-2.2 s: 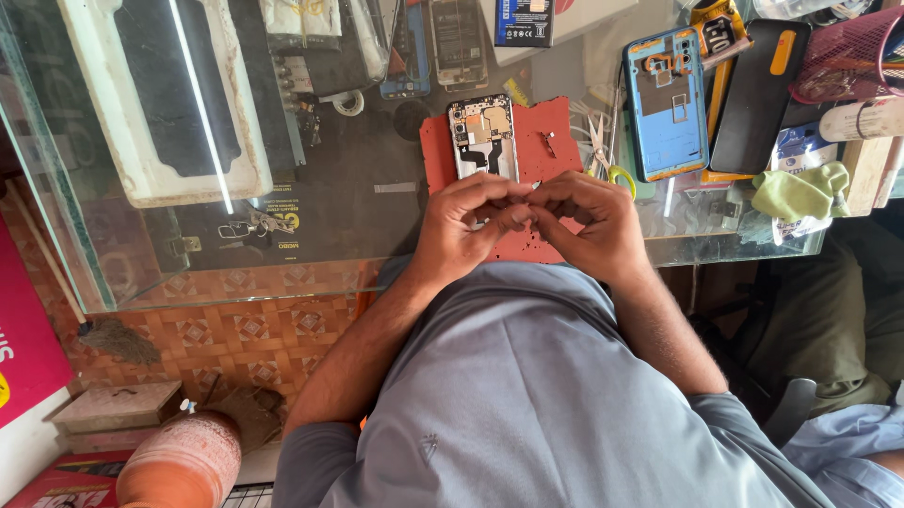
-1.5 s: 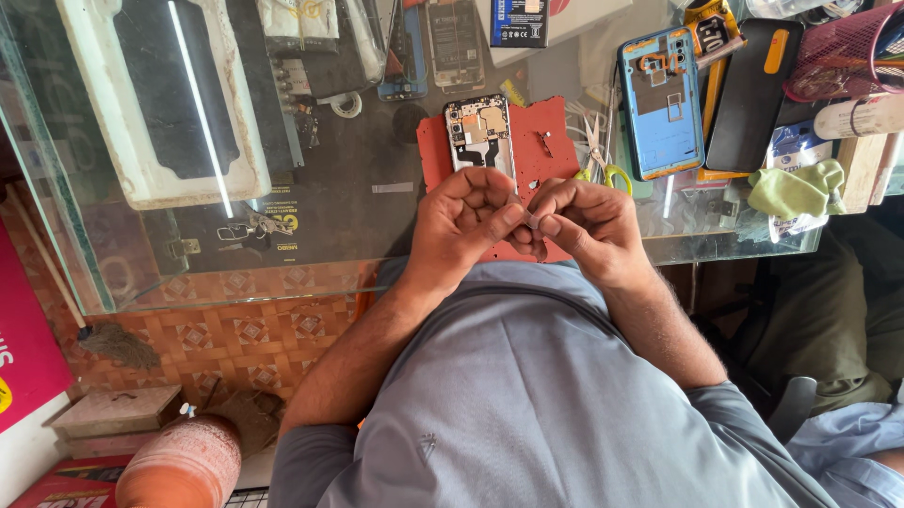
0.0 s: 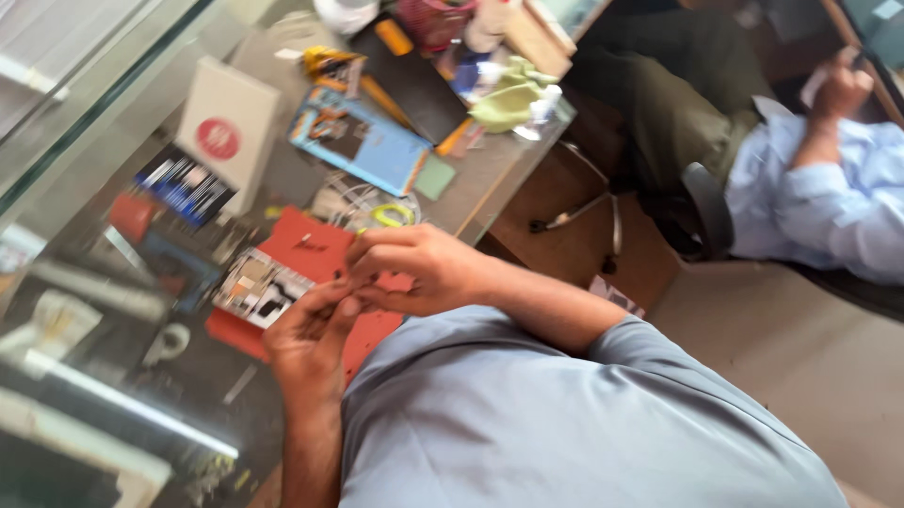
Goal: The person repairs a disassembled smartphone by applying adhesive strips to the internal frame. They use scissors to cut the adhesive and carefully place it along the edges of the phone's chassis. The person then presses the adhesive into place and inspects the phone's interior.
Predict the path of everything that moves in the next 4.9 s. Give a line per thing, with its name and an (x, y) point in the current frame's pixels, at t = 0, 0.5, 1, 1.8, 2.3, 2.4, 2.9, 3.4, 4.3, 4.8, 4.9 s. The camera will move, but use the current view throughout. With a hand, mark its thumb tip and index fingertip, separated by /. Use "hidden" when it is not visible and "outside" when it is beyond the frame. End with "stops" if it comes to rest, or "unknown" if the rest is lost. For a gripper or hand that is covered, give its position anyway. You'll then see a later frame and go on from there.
translucent adhesive strip: (352, 288) (300, 332) (374, 298) (503, 240) (510, 247) (513, 242) (520, 245) (531, 219) stops
left hand: (352, 301)/(345, 284) (298, 348)/(285, 336) (363, 218)/(351, 201) (480, 238)/(489, 239) (488, 243)/(500, 246) (488, 245)/(505, 248) (496, 256)/(503, 246) (413, 228)/(431, 213) (344, 192)/(335, 193) stops
right hand: (362, 297)/(359, 282) (318, 343)/(308, 329) (485, 238)/(486, 221) (531, 237)/(514, 230) (532, 233)/(522, 246) (532, 227)/(524, 240) (536, 226)/(531, 234) (555, 202)/(555, 210) stops

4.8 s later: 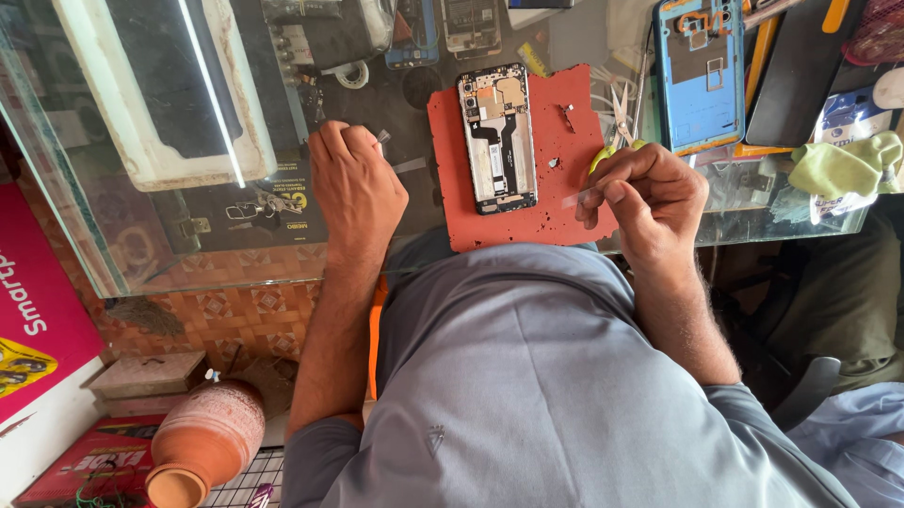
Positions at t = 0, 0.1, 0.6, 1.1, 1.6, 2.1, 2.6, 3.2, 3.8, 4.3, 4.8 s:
translucent adhesive strip: (578, 199) (575, 201) (570, 201) (546, 214) (518, 229) (536, 228) (494, 186) (487, 173) (484, 168) (484, 172) hidden
translucent adhesive strip: (381, 140) (382, 141) (382, 133) (416, 149) hidden hidden hidden hidden hidden hidden hidden
left hand: (371, 149)/(367, 144) (370, 149)/(367, 145) (393, 147)/(382, 153) (413, 166)/(409, 155) (501, 229)/(499, 223) (546, 265)/(536, 228) (484, 191)/(488, 183) (483, 190)/(488, 173) (483, 181)/(487, 163) (477, 189)/(483, 172) (488, 189)/(480, 181)
right hand: (610, 181)/(608, 189) (608, 181)/(606, 190) (604, 184)/(602, 192) (592, 188)/(602, 191) (551, 233)/(535, 233) (556, 237)/(548, 239) (580, 228)/(584, 229) (620, 196)/(622, 199) stops

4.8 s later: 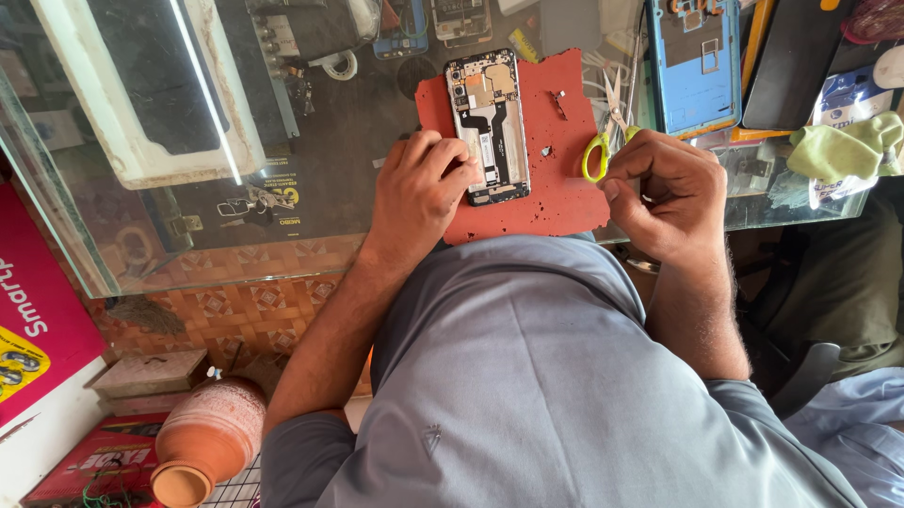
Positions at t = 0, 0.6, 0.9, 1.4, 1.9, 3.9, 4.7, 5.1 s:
left hand: (480, 180)/(470, 172) (488, 207)/(461, 162) (488, 202)/(466, 166) (476, 197)/(477, 178) (480, 171)/(464, 146) (455, 102)/(424, 43) (466, 121)/(435, 55) (467, 123)/(434, 64)
right hand: (612, 186)/(618, 187) (631, 155)/(640, 165) (680, 124)/(685, 132) outside (661, 165)/(693, 120) unknown

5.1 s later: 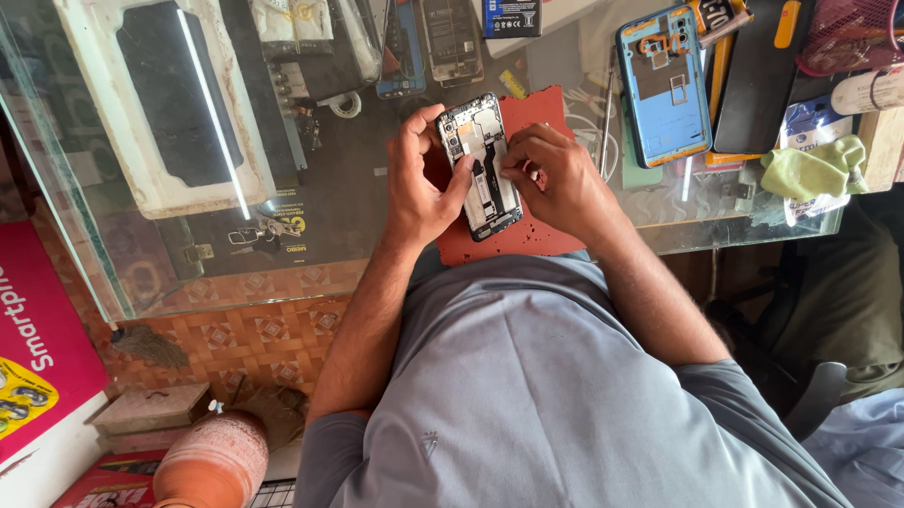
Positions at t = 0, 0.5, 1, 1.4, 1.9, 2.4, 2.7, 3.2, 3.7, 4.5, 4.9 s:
right hand: (507, 174)/(510, 163) (516, 171)/(517, 162) (511, 173)/(508, 162) (522, 192)/(519, 188) (499, 185)/(507, 174) (483, 191)/(486, 181) (484, 192)/(487, 181) (479, 187)/(492, 179) (498, 216)/(505, 213) (507, 206)/(477, 178) (518, 199)/(493, 176)

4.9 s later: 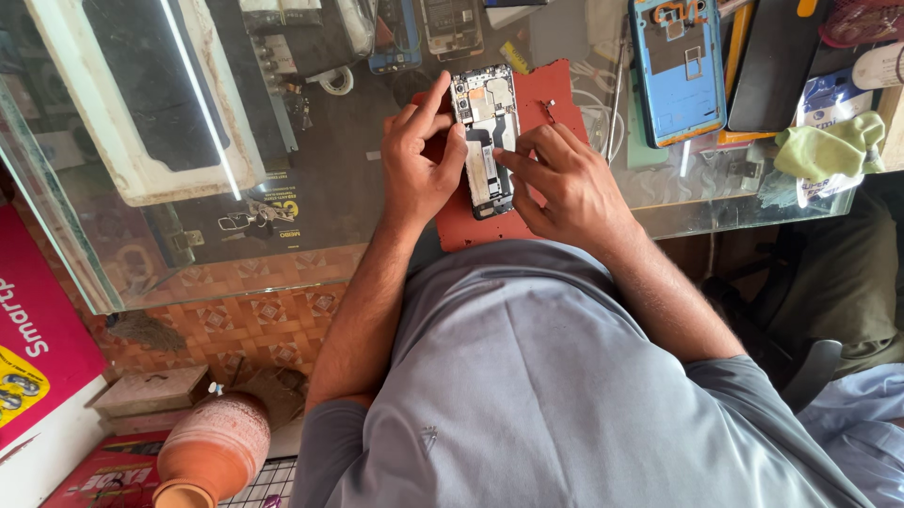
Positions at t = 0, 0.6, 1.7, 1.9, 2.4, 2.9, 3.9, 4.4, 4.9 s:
opened smartphone chassis: (487, 141) (487, 141) (485, 137) (485, 137) (486, 138) (486, 137) (484, 144) (428, 140) (429, 116)
left hand: (461, 129)/(444, 73) (461, 127)/(445, 74) (457, 124)/(442, 71) (457, 125)/(442, 71) (458, 125)/(443, 71) (456, 126)/(443, 71) (466, 135)/(434, 83) (384, 129)/(391, 106) (386, 129)/(391, 71)
right hand: (520, 181)/(493, 157) (497, 187)/(488, 161) (491, 170)/(487, 163) (490, 171)/(487, 163) (488, 180)/(489, 160) (476, 192)/(488, 179) (668, 144)/(692, 120) unknown

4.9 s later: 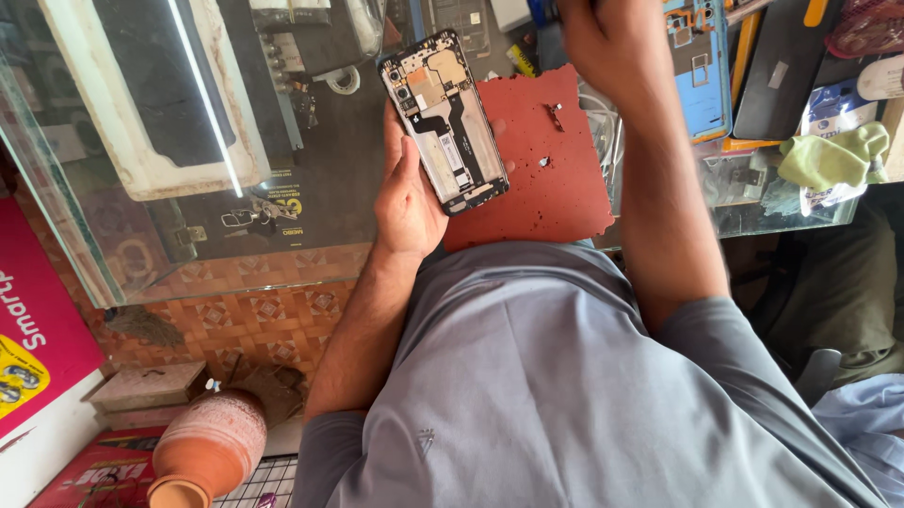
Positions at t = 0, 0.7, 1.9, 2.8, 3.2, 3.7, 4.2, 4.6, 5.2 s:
opened smartphone chassis: (444, 123) (486, 136) (495, 160) (557, 236) (505, 192) (472, 162) (475, 163) (473, 164) (490, 206)
blue and black phone battery: (542, 11) (499, 172) (502, 194) (513, 214) (519, 225) (493, 199) (491, 198) (488, 199) (513, 227)
left hand: (401, 136)/(406, 77) (443, 160)/(449, 89) (493, 179)/(481, 122) (530, 255)/(521, 223) (497, 216)/(491, 165) (490, 193)/(473, 144) (490, 198)/(475, 148) (487, 197)/(471, 153) (460, 204)/(426, 168)
right hand: outside/(572, 5) (519, 189)/(537, 137) (549, 186)/(567, 154) (581, 233)/(585, 218) (545, 261)/(555, 174) (534, 241)/(531, 194) (529, 242)/(535, 210) (527, 241)/(539, 217) (557, 237)/(558, 198)

